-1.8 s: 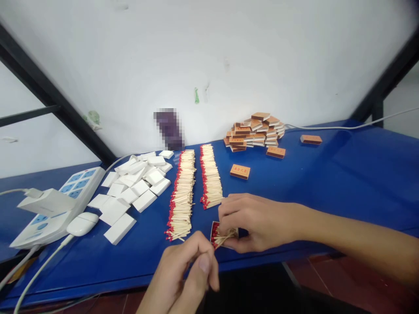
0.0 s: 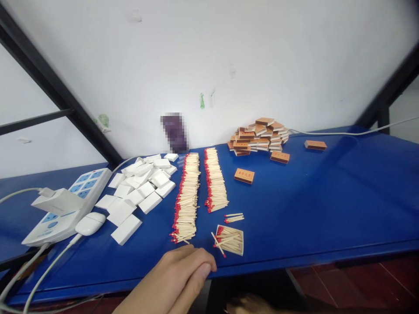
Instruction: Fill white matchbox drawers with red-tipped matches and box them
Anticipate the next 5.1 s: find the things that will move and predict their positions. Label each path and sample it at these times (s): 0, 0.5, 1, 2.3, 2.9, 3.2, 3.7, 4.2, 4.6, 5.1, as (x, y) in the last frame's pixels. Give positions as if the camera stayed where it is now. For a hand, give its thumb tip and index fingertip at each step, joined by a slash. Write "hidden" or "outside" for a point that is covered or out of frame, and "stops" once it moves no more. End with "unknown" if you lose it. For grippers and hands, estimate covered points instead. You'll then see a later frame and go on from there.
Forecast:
single red-tipped match: (230, 273) (228, 254) hidden hidden hidden hidden hidden hidden hidden hidden
left hand: (206, 264)/(215, 282) (201, 248)/(216, 234) (205, 246)/(215, 228) (210, 244)/(215, 256) (199, 255)/(206, 244) (218, 253)/(224, 221) (225, 251)/(229, 227) (225, 253)/(232, 230) (228, 253)/(229, 240) (226, 255)/(235, 247)

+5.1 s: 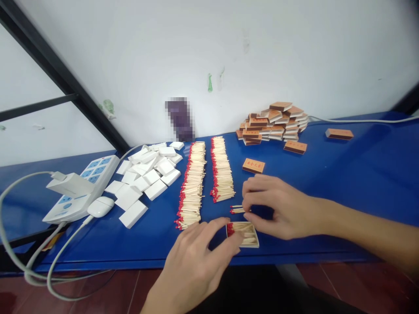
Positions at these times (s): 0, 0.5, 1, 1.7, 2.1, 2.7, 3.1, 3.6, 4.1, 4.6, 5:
small bunch of red-tipped matches: (239, 209) (239, 207) (241, 204) (242, 204) (241, 204) (242, 223) (237, 230) (237, 232) (240, 230) (239, 229) (240, 225)
left hand: (231, 245)/(240, 238) (233, 244)/(235, 227) (235, 246)/(238, 231) (235, 247)/(238, 230) (231, 243)/(225, 246) (231, 242)/(223, 243) (233, 243)/(232, 230) (235, 244)/(234, 229) (233, 243)/(234, 232) stops
right hand: (248, 212)/(253, 219) (252, 207)/(252, 211) (247, 206)/(251, 206) (245, 202)/(250, 205) (245, 204)/(251, 206) (251, 224)/(253, 225) (253, 235)/(251, 238) (241, 237)/(248, 237) (246, 234)/(253, 233) (244, 234)/(248, 232) (242, 229)/(244, 226)

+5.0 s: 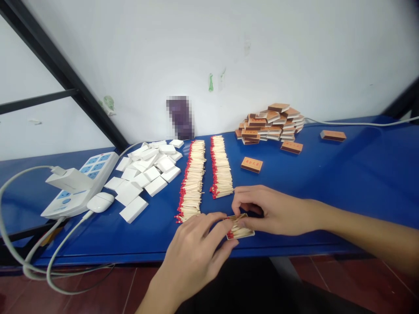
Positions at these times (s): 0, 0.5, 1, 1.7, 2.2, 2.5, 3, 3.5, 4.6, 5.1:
left hand: (232, 237)/(235, 226) (234, 237)/(234, 226) (233, 235)/(232, 228) (234, 237)/(235, 223) (234, 238)/(236, 229) (233, 237)/(236, 227) (234, 237)/(235, 227) (238, 244)/(237, 229) stops
right hand: (240, 223)/(242, 221) (241, 226)/(248, 226) (242, 220)/(242, 224) (242, 220)/(238, 224) (237, 224)/(240, 223) (235, 221)/(237, 222) (236, 203)/(239, 208) (235, 203)/(223, 202) stops

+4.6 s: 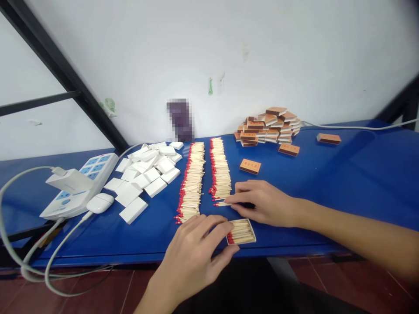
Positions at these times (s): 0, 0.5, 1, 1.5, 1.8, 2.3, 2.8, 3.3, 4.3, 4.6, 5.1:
white matchbox drawer: (240, 231) (240, 232) (241, 232) (240, 232) (240, 232) (237, 230) (238, 231) (240, 238) (241, 240) (241, 240) (239, 233)
left hand: (235, 244)/(235, 229) (234, 243)/(235, 230) (235, 242)/(235, 230) (235, 244)/(236, 231) (234, 244)/(236, 231) (231, 240)/(234, 229) (231, 241)/(236, 230) (230, 246)/(236, 237) (234, 250)/(238, 240) (234, 249)/(238, 239) (232, 242)/(236, 230)
right hand: (233, 205)/(226, 207) (233, 204)/(224, 204) (233, 207)/(223, 206) (233, 205)/(225, 204) (234, 205)/(227, 203) (241, 201)/(232, 201) (236, 201)/(232, 204) (229, 217)/(234, 214) (233, 214)/(236, 216) (231, 209)/(235, 209) (230, 208)/(231, 208)

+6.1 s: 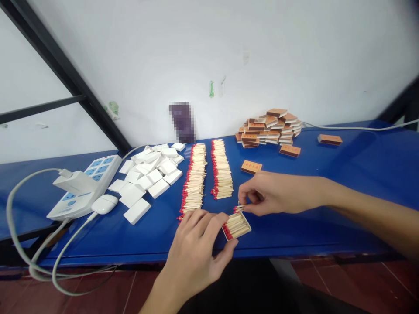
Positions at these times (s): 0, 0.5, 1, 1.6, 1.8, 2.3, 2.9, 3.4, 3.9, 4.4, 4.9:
small bunch of red-tipped matches: (240, 208) (238, 220) (237, 224) (238, 226) hidden hidden hidden hidden hidden hidden hidden
single red-tipped match: hidden (227, 210) (227, 210) (227, 210) (229, 210) (239, 206) (239, 198) (236, 207) (233, 216) (234, 215) (233, 219)
left hand: (231, 235)/(230, 221) (233, 236)/(234, 228) (234, 236)/(236, 224) (234, 238)/(236, 225) (232, 238)/(236, 228) (231, 238)/(234, 228) (231, 235)/(232, 234) (231, 234)/(231, 234) (232, 234)/(235, 230) stops
right hand: (244, 211)/(250, 213) (240, 230)/(245, 235) (242, 227)/(247, 229) (243, 218)/(248, 221) (235, 210)/(234, 208) (247, 205)/(254, 209) (247, 207)/(237, 208) (236, 230)/(232, 232) (238, 226)/(237, 233) (238, 219)/(237, 220) (237, 218)/(236, 220)

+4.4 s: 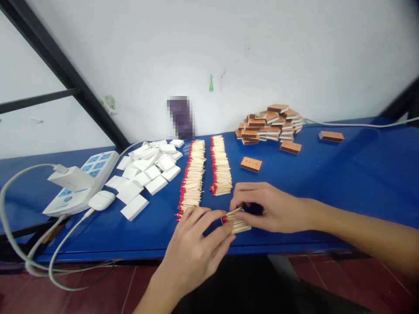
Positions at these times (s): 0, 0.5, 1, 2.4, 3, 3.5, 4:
orange matchbox sleeve: (251, 164) (251, 164) (251, 164) (251, 213) (243, 221) (240, 218) (239, 216)
left hand: (230, 232)/(235, 228) (228, 233)/(234, 228) (231, 232)/(237, 226) (232, 234)/(237, 227) (233, 239)/(233, 221) (230, 236)/(227, 223) (226, 231)/(227, 221)
right hand: (236, 216)/(236, 217) (236, 215)/(235, 217) (232, 214)/(233, 217) (264, 224)/(251, 211) (251, 235)/(241, 220) (246, 233)/(246, 217) (247, 233)/(241, 214)

